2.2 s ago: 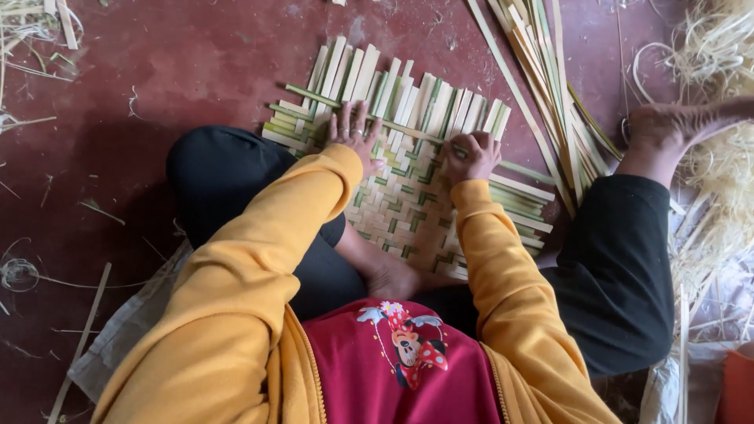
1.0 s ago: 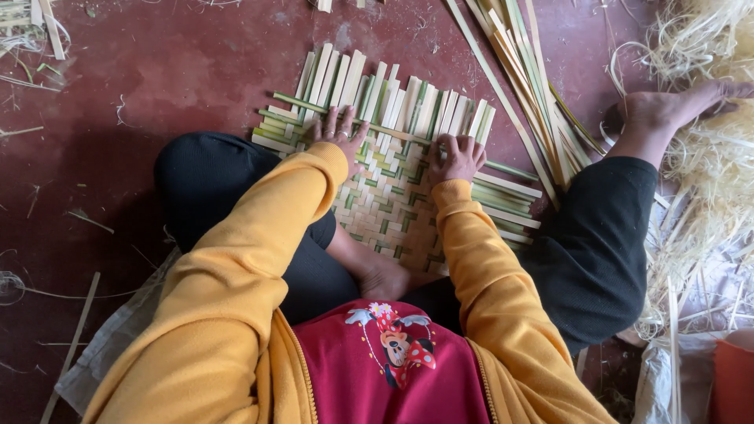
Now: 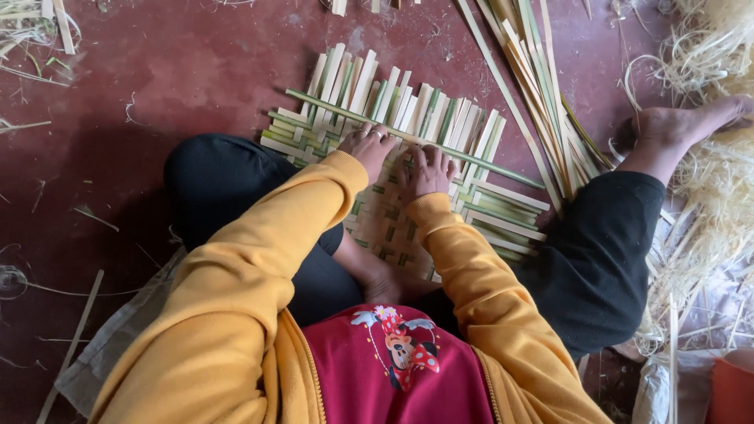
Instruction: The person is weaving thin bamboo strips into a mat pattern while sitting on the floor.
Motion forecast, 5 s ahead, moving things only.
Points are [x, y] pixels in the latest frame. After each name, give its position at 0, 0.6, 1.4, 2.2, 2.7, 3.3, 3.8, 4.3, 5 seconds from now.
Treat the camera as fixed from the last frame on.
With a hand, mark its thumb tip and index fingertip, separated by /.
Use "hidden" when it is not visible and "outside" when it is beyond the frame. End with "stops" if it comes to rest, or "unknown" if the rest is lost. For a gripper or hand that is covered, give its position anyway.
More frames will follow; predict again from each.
long thin green bamboo strip: [415, 139] [415, 139] [478, 116] [393, 92] [414, 98] [435, 101] [462, 109] [449, 108] [503, 109]
left hand: [369, 162]/[391, 145] [367, 167]/[385, 150] [301, 94]/[301, 90] [341, 128]/[344, 123] [362, 117]/[362, 99] [383, 128]/[371, 129] [396, 114]/[392, 106] [393, 146]/[406, 130] [397, 132]/[401, 132]
right hand: [400, 166]/[409, 152] [398, 176]/[413, 154] [488, 139]/[486, 132] [362, 94]/[372, 96] [371, 106]/[385, 97] [396, 108]/[414, 92] [411, 120]/[426, 106] [413, 123]/[435, 111] [510, 119]/[498, 109]

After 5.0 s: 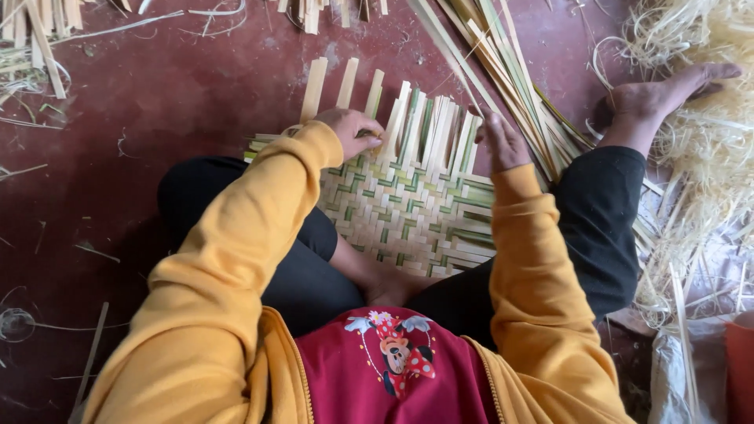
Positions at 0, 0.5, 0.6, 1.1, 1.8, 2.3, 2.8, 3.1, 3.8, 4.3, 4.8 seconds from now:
long thin green bamboo strip: [477, 108] [401, 141] [411, 141] [413, 143] [404, 143] [405, 143] [401, 152] [402, 151] [401, 159] [393, 150] [395, 164]
left hand: [378, 143]/[382, 141] [368, 171]/[388, 156] [368, 172]/[387, 155] [361, 137]/[375, 111] [336, 150]/[331, 127] [336, 148]/[333, 126] [339, 153]/[339, 132] [338, 153]/[333, 135] [342, 155]/[334, 138] [365, 147]/[380, 132] [392, 162]/[397, 161]
right hand: [485, 117]/[473, 109] [450, 143]/[451, 140] [452, 143]/[453, 142] [454, 147]/[452, 146] [444, 148]/[449, 145] [440, 147]/[447, 139] [352, 172]/[372, 138] [346, 172]/[368, 140] [349, 168]/[368, 145] [409, 174]/[408, 164] [418, 158]/[419, 148]

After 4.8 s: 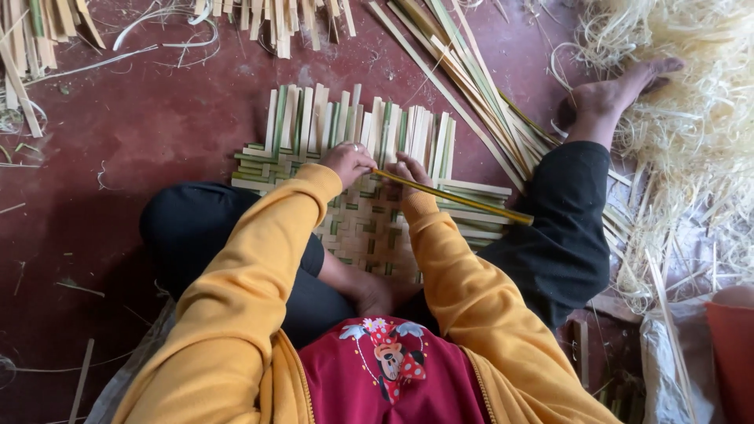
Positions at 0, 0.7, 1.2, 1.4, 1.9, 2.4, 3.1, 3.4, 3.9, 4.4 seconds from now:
long thin green bamboo strip: [375, 171] [371, 156] [386, 160] [385, 161] [383, 167] [382, 167] [378, 167] [377, 162] stops
left hand: [371, 169]/[376, 168] [366, 160]/[375, 156] [369, 159]/[385, 128] [364, 158]/[384, 126] [382, 164]/[381, 134] [398, 168]/[402, 168] [395, 173]/[401, 175] [390, 162]/[393, 155] [397, 142]/[397, 145] [379, 161]/[397, 120]
right hand: [397, 164]/[397, 154] [389, 154]/[392, 155] [397, 154]/[400, 140] [404, 160]/[402, 156] [407, 178]/[401, 167] [410, 179]/[408, 172] [405, 145]/[411, 143] [405, 155]/[409, 157] [418, 159]/[415, 144] [420, 163]/[423, 165]

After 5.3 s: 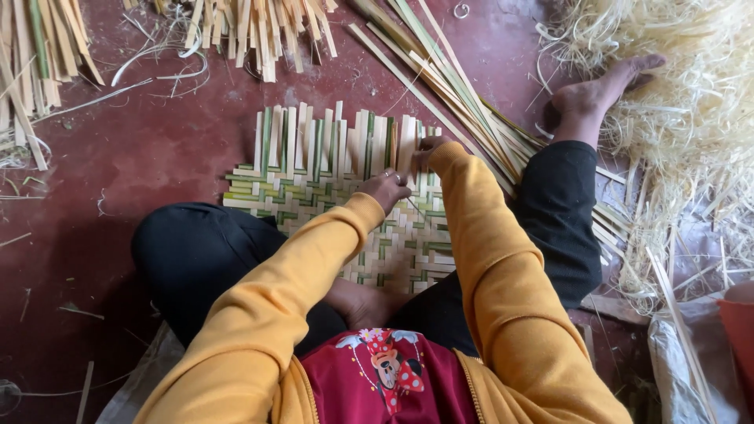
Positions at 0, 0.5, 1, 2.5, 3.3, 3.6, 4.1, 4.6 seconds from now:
left hand: [400, 192]/[406, 198] [405, 172]/[405, 170] [395, 175]/[409, 143] [420, 181]/[427, 183] [399, 196]/[412, 174] [254, 168]/[258, 149] [241, 146]/[241, 151] [244, 154]/[237, 143]
right hand: [408, 158]/[410, 153] [417, 180]/[414, 173] [431, 171]/[440, 169] [436, 188]/[440, 184] [426, 197]/[434, 184] [449, 197]/[455, 168] [462, 206]/[461, 166] [450, 174]/[458, 166]

